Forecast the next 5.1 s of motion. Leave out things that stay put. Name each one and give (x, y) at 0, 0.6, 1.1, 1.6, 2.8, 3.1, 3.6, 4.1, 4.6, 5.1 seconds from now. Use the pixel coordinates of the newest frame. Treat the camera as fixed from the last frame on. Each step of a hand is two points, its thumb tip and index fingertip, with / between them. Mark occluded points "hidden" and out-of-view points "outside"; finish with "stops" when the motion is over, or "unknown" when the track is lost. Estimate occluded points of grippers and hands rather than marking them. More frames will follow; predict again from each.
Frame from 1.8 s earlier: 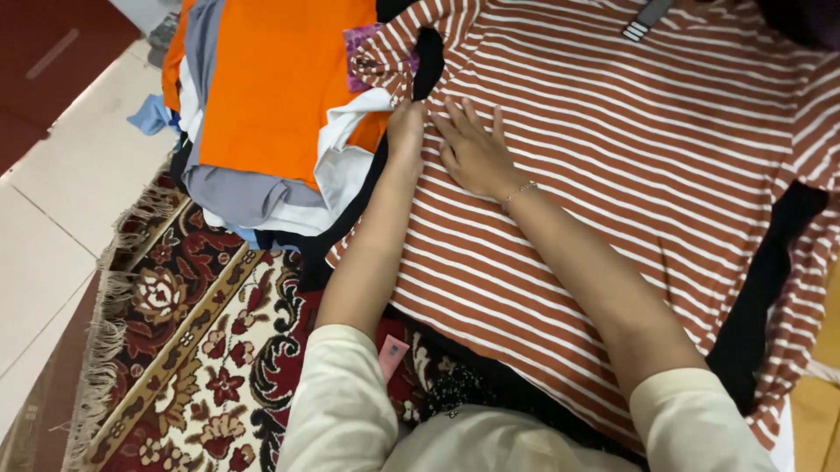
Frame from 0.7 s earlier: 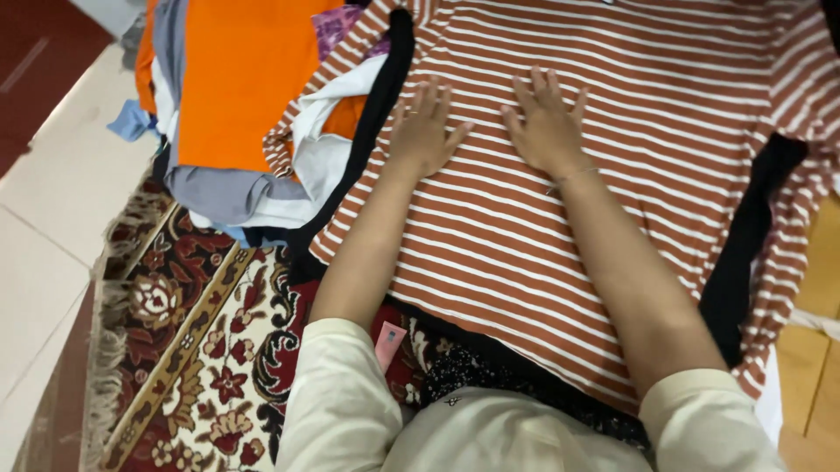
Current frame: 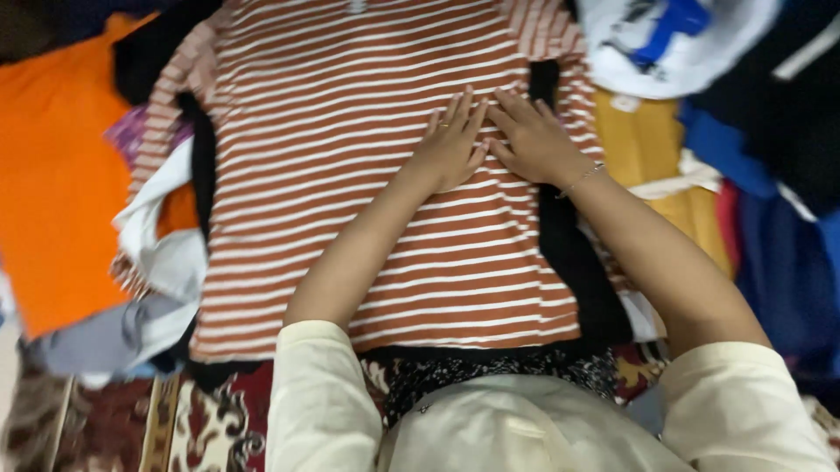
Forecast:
left hand: (488, 145)/(487, 98) (814, 85)/outside outside outside outside outside outside outside (747, 21)/outside outside
right hand: (490, 145)/(483, 106) outside outside outside outside outside outside outside (744, 17)/(740, 9) outside

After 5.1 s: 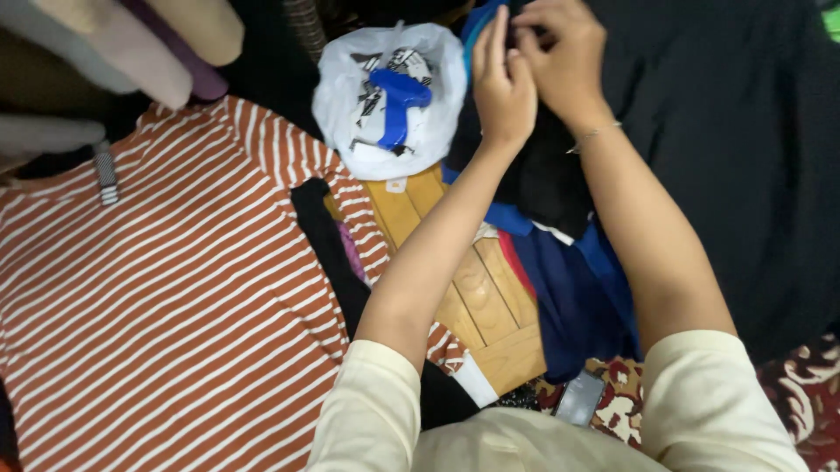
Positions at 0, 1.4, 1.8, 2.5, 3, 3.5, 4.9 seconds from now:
black T-shirt: (715, 164) (697, 137) (706, 128) (716, 134) (700, 152) (717, 168) (751, 222)
left hand: (509, 53)/(501, 10) outside outside (658, 24)/(650, 36) (675, 32)/(648, 16) (638, 92)/(621, 77) (585, 164)/(574, 177)
right hand: (525, 27)/(518, 19) outside outside outside (711, 30)/outside (729, 71)/(737, 56) (696, 173)/(712, 154)

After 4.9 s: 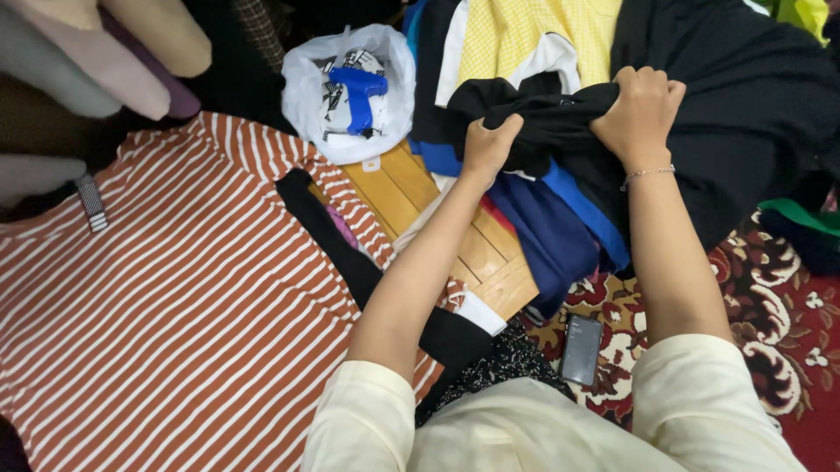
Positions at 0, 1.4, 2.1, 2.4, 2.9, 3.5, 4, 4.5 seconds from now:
black T-shirt: (669, 144) (485, 199) (384, 251) (364, 242) (373, 237) (360, 218) stops
left hand: (516, 119)/(510, 132) (314, 215)/(317, 222) (152, 270)/(195, 271) (132, 252)/(163, 284) (143, 287)/(143, 293) (117, 256)/(121, 246) (214, 273)/(221, 269) (295, 336)/(294, 321)
right hand: (613, 112)/(620, 91) (384, 193)/(370, 183) (301, 204)/(290, 198) (297, 147)/(299, 159) (369, 135)/(361, 131) (352, 85)/(355, 75) (380, 139)/(389, 138) (440, 191)/(439, 168)

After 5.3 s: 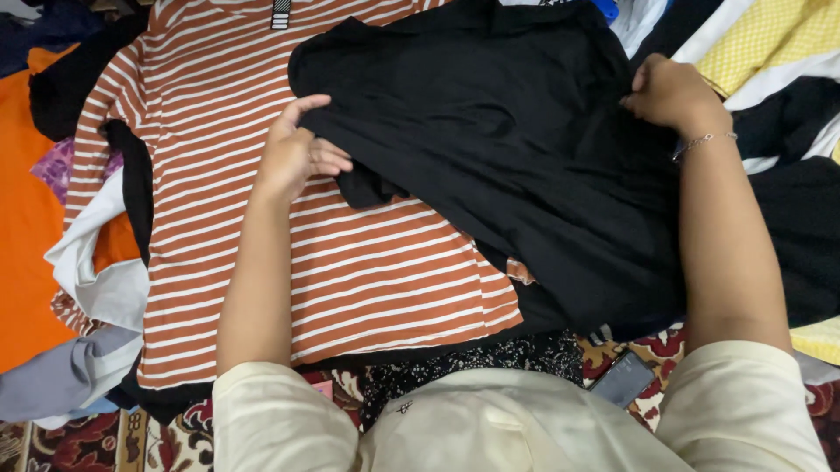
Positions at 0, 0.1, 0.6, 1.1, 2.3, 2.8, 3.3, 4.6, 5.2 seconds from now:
black T-shirt: (512, 151) (511, 150) (509, 151) (493, 142) (484, 126) (468, 139) (462, 177) (464, 204) (464, 204)
left hand: (304, 146)/(327, 102) (303, 131)/(318, 106) (269, 99)/(271, 88) (184, 102)/(208, 97) (166, 91)/(137, 78) (207, 142)/(222, 135) (260, 197)/(284, 203) (492, 42)/(492, 49) (558, 51)/(560, 7)
right hand: (626, 101)/(640, 92) (622, 132)/(635, 104) (648, 70)/(646, 64) (718, 11)/(706, 5) outside (734, 46)/(732, 64) (645, 189)/(663, 190) (561, 9)/(562, 31) (635, 4)/(604, 14)

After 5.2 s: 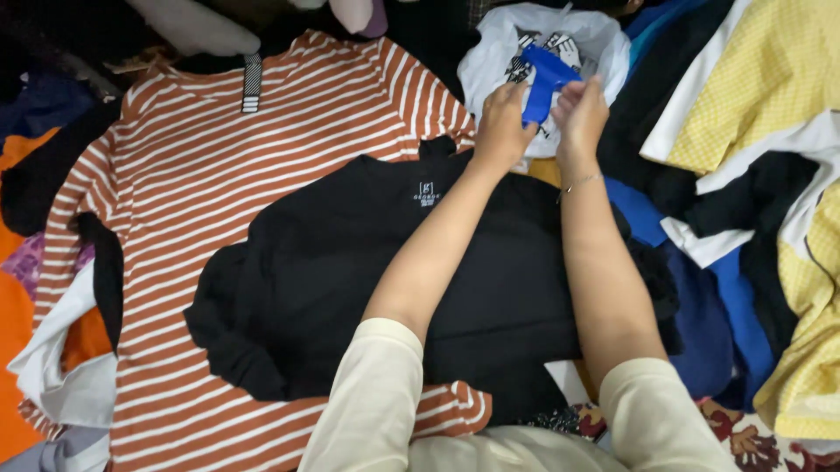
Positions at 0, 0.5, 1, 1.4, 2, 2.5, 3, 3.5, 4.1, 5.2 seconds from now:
blue tagging gun: (545, 79) (547, 78) (553, 77) (586, 78) (607, 93) (614, 94) stops
black and white hang tag: hidden hidden hidden hidden hidden hidden (538, 102) (524, 77) (518, 70) (532, 72)
left hand: (530, 121)/(528, 81) (540, 129)/(528, 77) (551, 120)/(537, 68) (569, 125)/(556, 69) (519, 108)/(526, 82) (522, 120)/(518, 82) (529, 121)/(522, 95) (505, 99)/(507, 86) (507, 93)/(502, 83) (502, 101)/(510, 81)
right hand: (600, 78)/(571, 87) (588, 82)/(567, 87) (580, 93)/(574, 89) (588, 79)/(588, 79) (573, 105)/(571, 80) (579, 105)/(577, 78) (588, 106)/(589, 79) (588, 104)/(590, 79) (587, 104)/(588, 81) (583, 103)/(583, 83)

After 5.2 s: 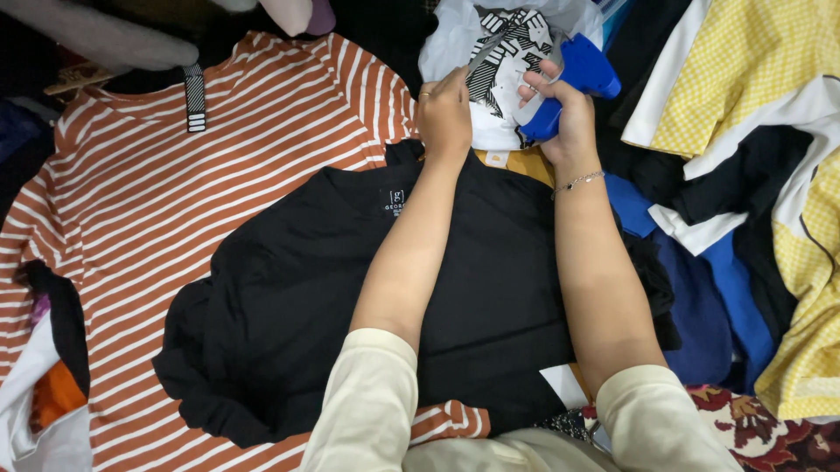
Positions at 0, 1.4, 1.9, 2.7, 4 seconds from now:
blue tagging gun: (576, 76) (554, 73) (545, 73) (538, 75) (570, 65)
black and white hang tag: (487, 55) (488, 72) (483, 67) (479, 66) (491, 84)
left hand: (460, 89)/(465, 67) (495, 106)/(499, 86) (493, 107)/(492, 80) (496, 104)/(485, 76) (465, 87)/(479, 70)
right hand: (541, 88)/(540, 64) (522, 98)/(522, 81) (519, 102)/(518, 83) (516, 105)/(507, 81) (547, 80)/(534, 53)

